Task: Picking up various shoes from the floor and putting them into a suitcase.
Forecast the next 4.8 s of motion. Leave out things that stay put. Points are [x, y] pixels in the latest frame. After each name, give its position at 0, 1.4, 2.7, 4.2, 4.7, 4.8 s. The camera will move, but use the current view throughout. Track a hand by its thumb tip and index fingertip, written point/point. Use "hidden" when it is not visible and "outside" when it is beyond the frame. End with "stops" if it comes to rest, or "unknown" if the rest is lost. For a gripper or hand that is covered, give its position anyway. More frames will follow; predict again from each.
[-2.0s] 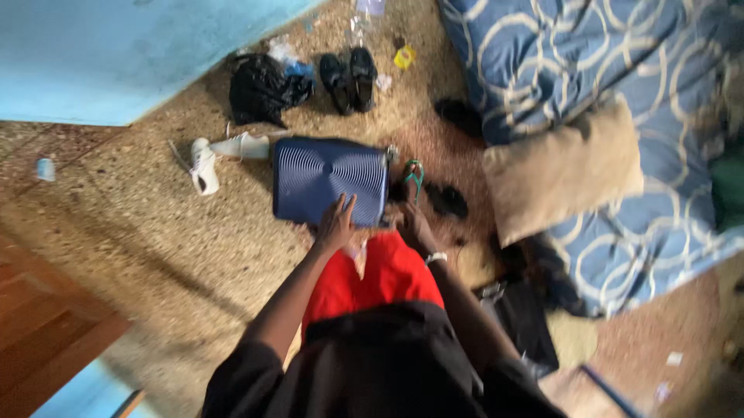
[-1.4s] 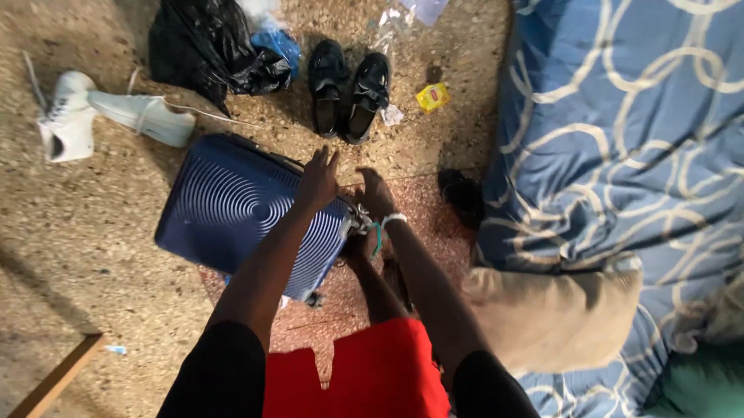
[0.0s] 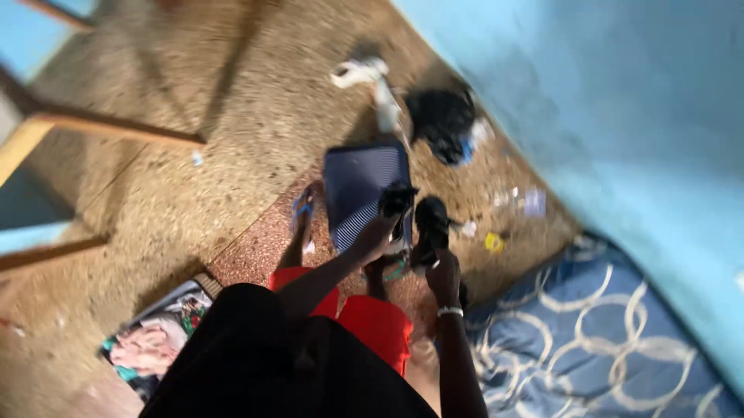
black loafer with bow: [395, 207] [47, 277] [101, 54] [110, 14] stops
black loafer with bow: [431, 228] [62, 230] [143, 17] [134, 0] stops
left hand: [400, 240]/[399, 221] [75, 269]/[64, 268] [110, 54]/[114, 54] [138, 36]/[132, 27] [123, 19]/[102, 14] [115, 18]/[98, 13]
right hand: [432, 261]/[436, 248] [80, 224]/[61, 223] [160, 24]/[150, 13] [159, 23]/[153, 23] [139, 20]/outside [126, 13]/outside

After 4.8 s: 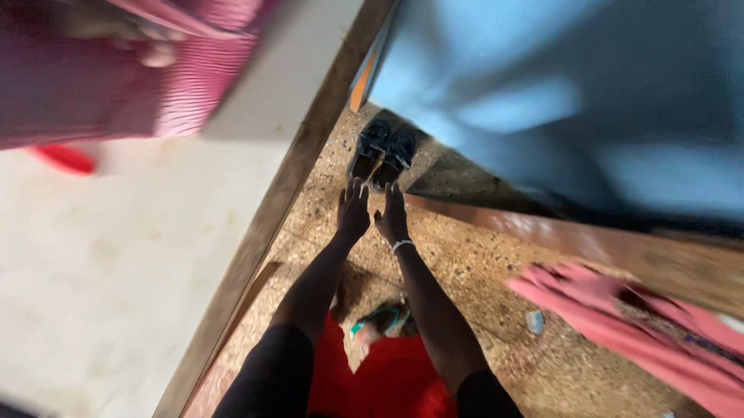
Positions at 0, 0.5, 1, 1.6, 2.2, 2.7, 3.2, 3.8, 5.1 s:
left hand: [364, 209]/[363, 185] [387, 330]/[376, 294] outside outside outside outside outside outside outside
right hand: [375, 211]/[389, 181] [388, 315]/[389, 279] outside outside outside outside outside outside outside

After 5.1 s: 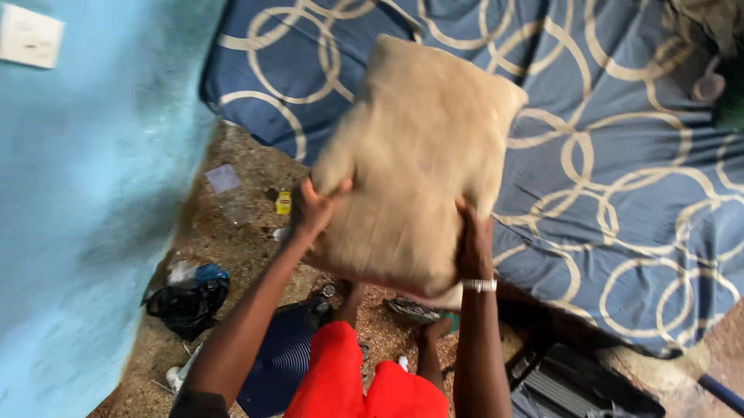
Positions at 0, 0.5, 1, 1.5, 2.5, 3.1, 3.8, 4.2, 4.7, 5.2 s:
beige pillow: [413, 168] [305, 59] [300, 113] stops
black rubber clog: [370, 222] [370, 222] [370, 222] [370, 222] [437, 267] [445, 273] [461, 304] [547, 392] outside outside
black rubber clog: [516, 313] [516, 313] [516, 313] [516, 313] [469, 300] [469, 299] [467, 319] [518, 393] outside outside
left hand: [353, 185]/[330, 172] [239, 112]/[215, 92] [342, 249]/[340, 232] [364, 231]/[339, 217] [416, 288]/[422, 282] [429, 268]/[432, 250] [439, 295]/[447, 280] [520, 364]/[529, 352] outside outside
right hand: [456, 212]/[458, 201] [359, 141]/[367, 130] [393, 261]/[394, 256] [465, 311]/[475, 308] [443, 307]/[449, 300] [462, 305]/[465, 312] [468, 334]/[474, 329] [519, 407]/[523, 398] outside outside

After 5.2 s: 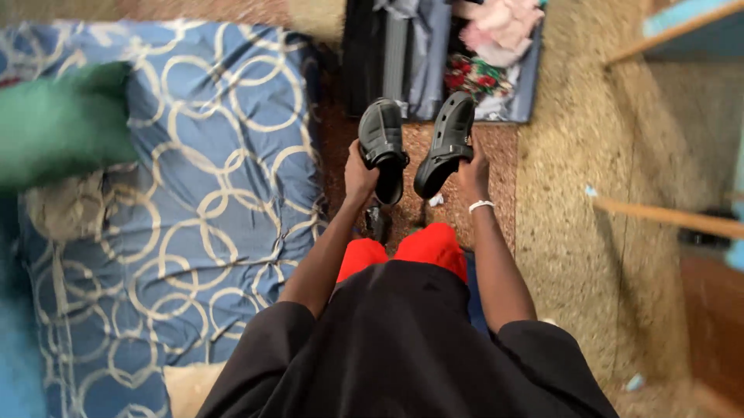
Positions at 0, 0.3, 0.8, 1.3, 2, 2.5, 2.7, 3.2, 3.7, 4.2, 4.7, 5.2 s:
black rubber clog: [382, 149] [480, 147] [609, 126] [694, 75] outside outside outside outside [718, 213] [731, 191] [737, 192] [733, 201]
black rubber clog: [445, 144] [533, 160] [661, 148] [713, 128] outside outside outside [727, 253] [698, 229] [735, 208] [730, 209] [724, 211]
left hand: [373, 165]/[356, 136] [451, 159]/[445, 126] [560, 137]/[566, 100] [637, 83]/[648, 55] [732, 197]/outside outside [733, 251]/outside [723, 231]/[728, 205] [670, 203]/[675, 188] [687, 173]/[697, 164] [686, 182]/[692, 170] [637, 202]/[637, 184]
right hand: [463, 157]/[472, 129] [538, 177]/[547, 148] [638, 164]/[657, 143] [683, 156]/[700, 139] outside outside outside [690, 261]/[697, 256] [664, 233]/[672, 228] [699, 206]/[708, 205] [682, 207]/[696, 208] [643, 218]/[651, 216]

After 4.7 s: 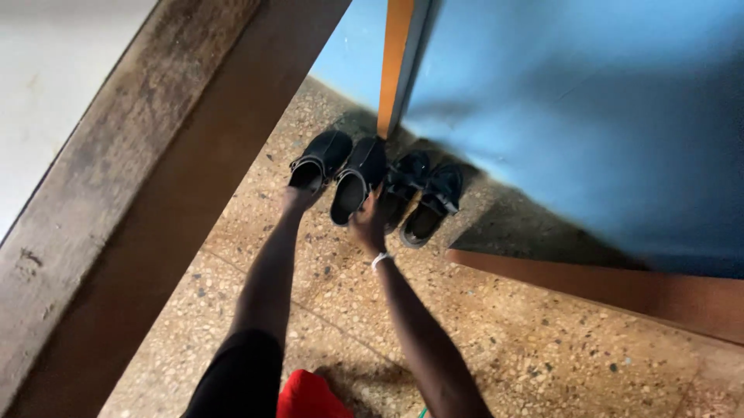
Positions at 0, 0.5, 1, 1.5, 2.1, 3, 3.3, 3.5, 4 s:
black rubber clog: [317, 165] [321, 179] stops
left hand: [321, 177]/[303, 164] [322, 254]/[295, 237] outside/[365, 375] unknown
right hand: [352, 213]/[373, 188] [334, 283]/[350, 257] outside/[416, 364] unknown

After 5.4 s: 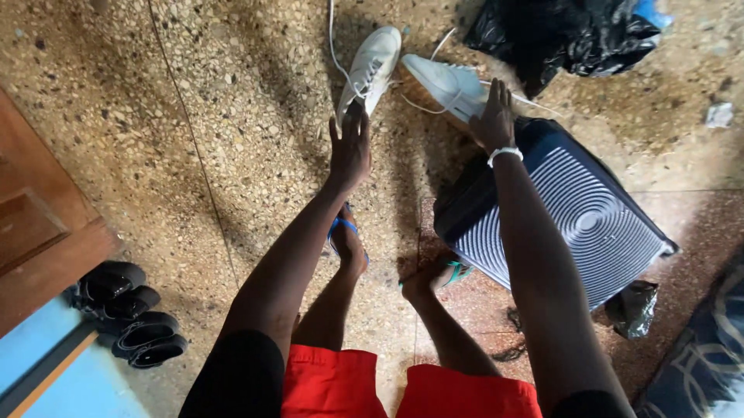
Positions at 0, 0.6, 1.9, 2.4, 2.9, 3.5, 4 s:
white lace-up sneaker: [367, 77] [348, 180] [250, 362] [181, 406] [137, 399] outside [173, 397]
white lace-up sneaker: [448, 88] [391, 185] [256, 312] [169, 326] [140, 321] [142, 391] [171, 375]
left hand: [367, 150]/[361, 111] [360, 213]/[340, 177] [262, 363]/[255, 355] [199, 398]/[183, 414] [162, 392]/[145, 403] [171, 408]/[159, 416] [200, 385]/[194, 390]
right hand: [476, 115]/[496, 80] [394, 221]/[406, 209] [286, 321]/[281, 311] [178, 332]/[176, 325] [142, 328]/[138, 321] [151, 400]/[149, 397] [184, 378]/[180, 380]

